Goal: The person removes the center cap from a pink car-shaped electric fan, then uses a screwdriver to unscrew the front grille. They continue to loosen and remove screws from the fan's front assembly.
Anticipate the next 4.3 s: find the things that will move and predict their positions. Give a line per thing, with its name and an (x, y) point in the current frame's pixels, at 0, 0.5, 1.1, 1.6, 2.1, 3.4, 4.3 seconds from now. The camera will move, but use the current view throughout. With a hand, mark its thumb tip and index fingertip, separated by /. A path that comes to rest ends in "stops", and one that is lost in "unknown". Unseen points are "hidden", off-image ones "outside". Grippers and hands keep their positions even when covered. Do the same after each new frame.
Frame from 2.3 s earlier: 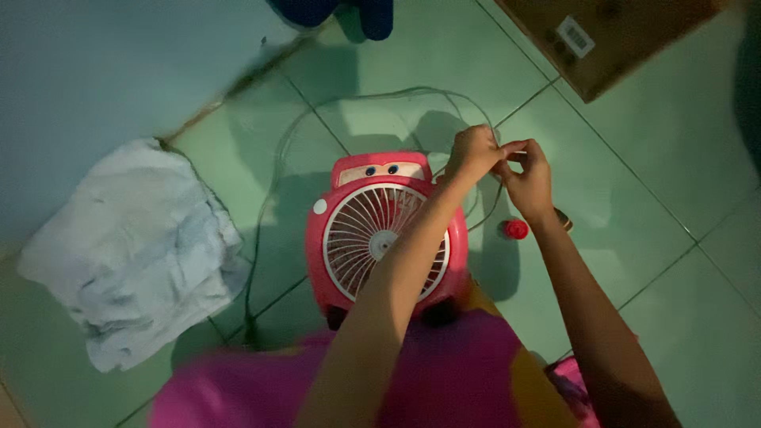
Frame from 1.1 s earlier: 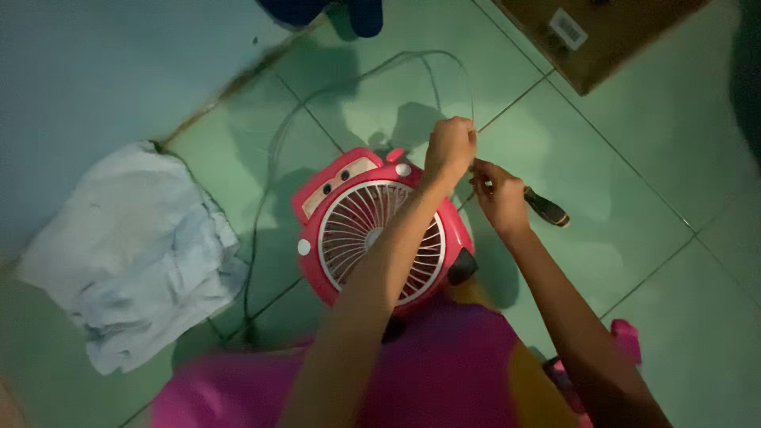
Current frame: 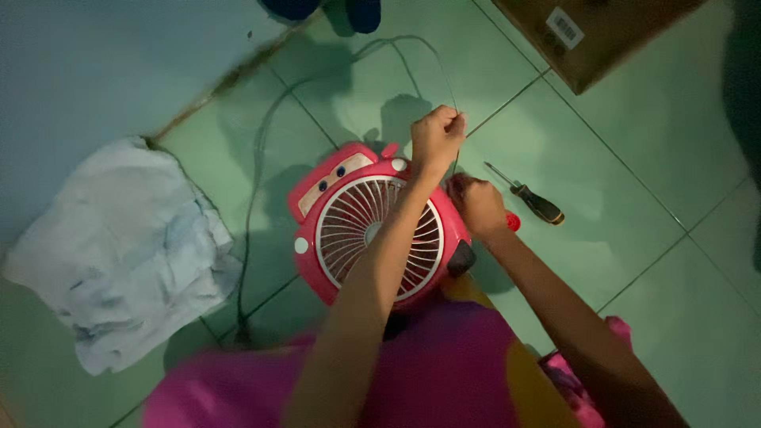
pink car-shaped electric fan: (377, 229) (377, 229) (377, 229) (385, 240) (393, 247) (386, 257) (386, 257)
grey fan power cord: (371, 45) (372, 47) (373, 66) (359, 91) (362, 94) (364, 93) (355, 109)
left hand: (463, 114)/(458, 121) (466, 113)/(459, 119) (489, 133)/(474, 130) (380, 152)/(371, 148) (394, 142)/(384, 143) (378, 95)/(382, 79) (370, 106)/(375, 85)
right hand: (453, 188)/(456, 185) (448, 206)/(454, 196) (477, 164)/(484, 153) (489, 160)/(502, 129) (477, 121)/(478, 104) (438, 120)/(433, 107) (423, 125)/(412, 105)

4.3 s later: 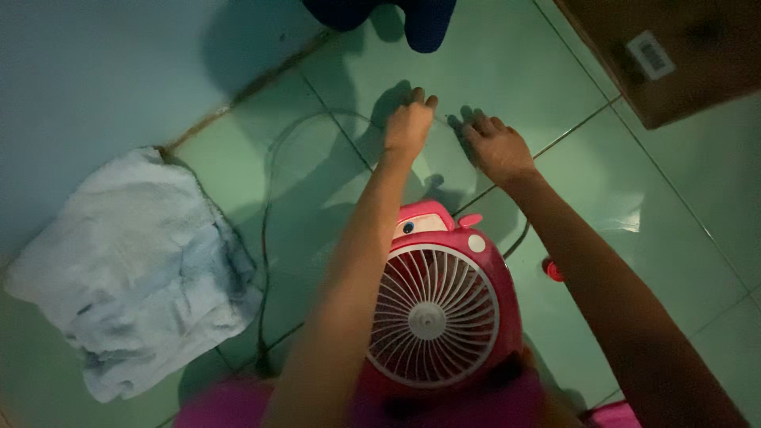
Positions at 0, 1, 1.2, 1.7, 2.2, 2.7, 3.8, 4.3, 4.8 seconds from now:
grey fan power cord: (400, 124) (397, 137) (399, 129) (391, 115) (390, 114) (388, 103) (372, 123) (370, 106) (375, 120)
left hand: (416, 120)/(425, 96) (389, 135)/(392, 133) (389, 128)/(393, 120) (369, 117)/(366, 115) (379, 117)/(371, 107) (356, 116)/(346, 117) (277, 168)/(273, 172) (292, 142)/(286, 145) (294, 135)/(289, 117)
right hand: (479, 152)/(469, 128) (425, 144)/(415, 127) (424, 139)/(414, 118) (445, 128)/(441, 112) (433, 137)/(431, 125) (448, 123)/(461, 100) (482, 128)/(490, 128) (499, 150)/(505, 142) (485, 137)/(497, 102)

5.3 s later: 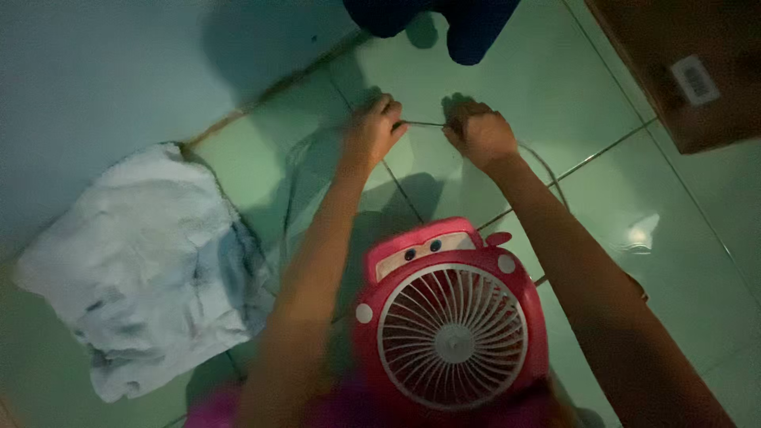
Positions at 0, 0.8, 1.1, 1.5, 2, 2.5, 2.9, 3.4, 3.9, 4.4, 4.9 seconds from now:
grey fan power cord: (416, 122) (427, 115) (418, 116) (413, 111) (408, 99) (410, 110) (412, 107) (402, 113) (397, 113) stops
left hand: (403, 127)/(394, 111) (417, 116)/(409, 104) (389, 117)/(384, 113) (366, 120)/(360, 114) (344, 135)/(332, 127) (321, 180)/(319, 172) (338, 176)/(339, 167) (290, 247)/(286, 240) (294, 269)/(298, 251) (290, 265)/(293, 250) (290, 295)/(292, 283)
right hand: (446, 130)/(456, 121) (445, 121)/(453, 114) (480, 137)/(488, 115) (491, 137)/(511, 111) (495, 135)/(519, 104) (384, 158)/(367, 139) (361, 163)/(355, 153) (350, 174)/(332, 165) (326, 215)/(309, 213) (321, 220)/(310, 217) (332, 213)/(309, 215)

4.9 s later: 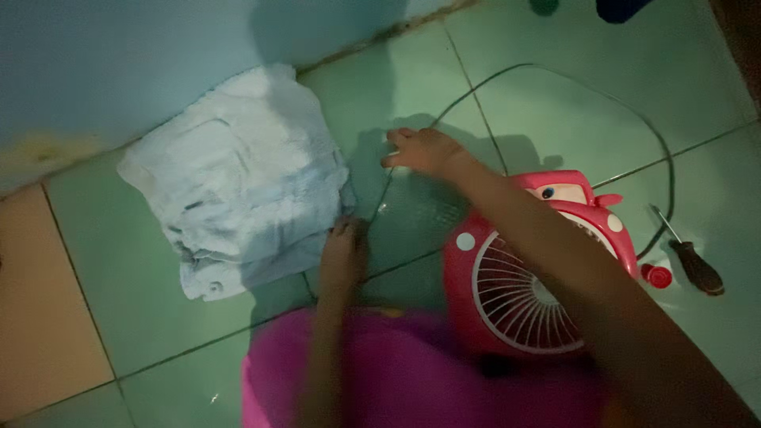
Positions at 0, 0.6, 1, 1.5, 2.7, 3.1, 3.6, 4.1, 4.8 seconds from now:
grey fan power cord: (502, 73) (503, 76) (506, 75) (503, 70) (498, 70) (501, 69) (506, 65) (507, 69) (486, 81)
left hand: (359, 236)/(362, 226) (362, 232)/(365, 224) (360, 257)/(352, 249) (381, 197)/(376, 181) (396, 185)/(390, 159) (408, 165)/(404, 147) (410, 169)/(404, 149) (373, 190)/(370, 167) (352, 253)/(352, 246)
right hand: (410, 166)/(386, 165) (410, 163)/(382, 166) (444, 140)/(421, 129) (503, 134)/(498, 118) (435, 142)/(437, 112) (435, 144)/(438, 105) (432, 142)/(438, 116) (460, 134)/(454, 92) (384, 207)/(382, 194)

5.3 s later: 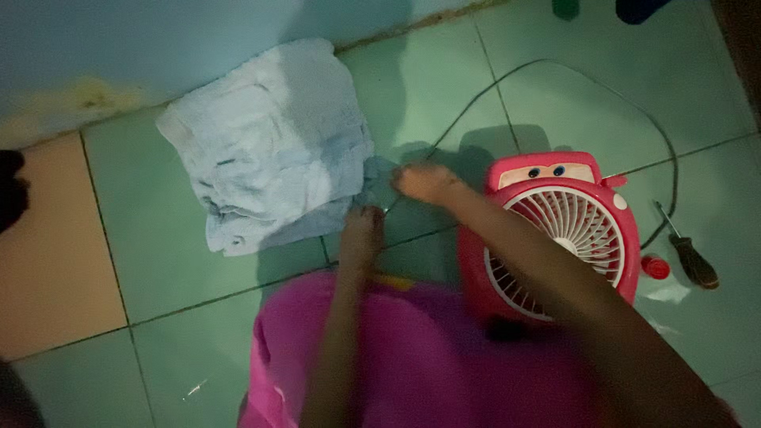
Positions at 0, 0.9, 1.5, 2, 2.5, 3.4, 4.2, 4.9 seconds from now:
grey fan power cord: (512, 71) (511, 77) (517, 71) (538, 68) (537, 71) (538, 54) (536, 47) (572, 87)
left hand: (378, 219)/(378, 215) (348, 245)/(350, 231) (366, 235)/(367, 226) (370, 226)/(367, 221) (374, 217)/(371, 213) (382, 190)/(378, 182) (449, 118)/(446, 109) (554, 83)/(563, 75)
right hand: (410, 185)/(404, 182) (384, 217)/(374, 205) (386, 218)/(386, 209) (436, 208)/(436, 192) (571, 221)/(570, 209) (655, 168)/(655, 163) (612, 101)/(608, 71) (598, 103)/(607, 98)

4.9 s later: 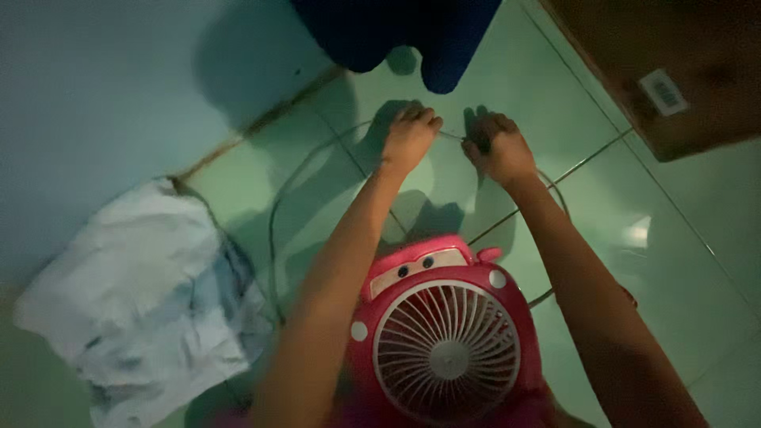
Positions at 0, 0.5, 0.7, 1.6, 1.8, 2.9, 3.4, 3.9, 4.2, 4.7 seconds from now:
grey fan power cord: (444, 133) (460, 123) (461, 119) (436, 113) (409, 106) (433, 110) (432, 108) (406, 101) (396, 105) (399, 135)
left hand: (428, 130)/(434, 120) (448, 121)/(450, 108) (446, 112)/(450, 107) (420, 106)/(413, 104) (371, 126)/(369, 115) (423, 109)/(418, 102) (418, 109)/(410, 106) (365, 128)/(360, 118) (327, 154)/(324, 141) (311, 147)/(313, 145)
right hand: (468, 147)/(476, 140) (478, 130)/(490, 131) (473, 129)/(492, 133) (492, 118)/(490, 133) (487, 127)/(487, 129) (500, 129)/(501, 109) (501, 123)/(508, 111) (487, 129)/(501, 120) (493, 140)/(503, 130) (527, 144)/(523, 131)

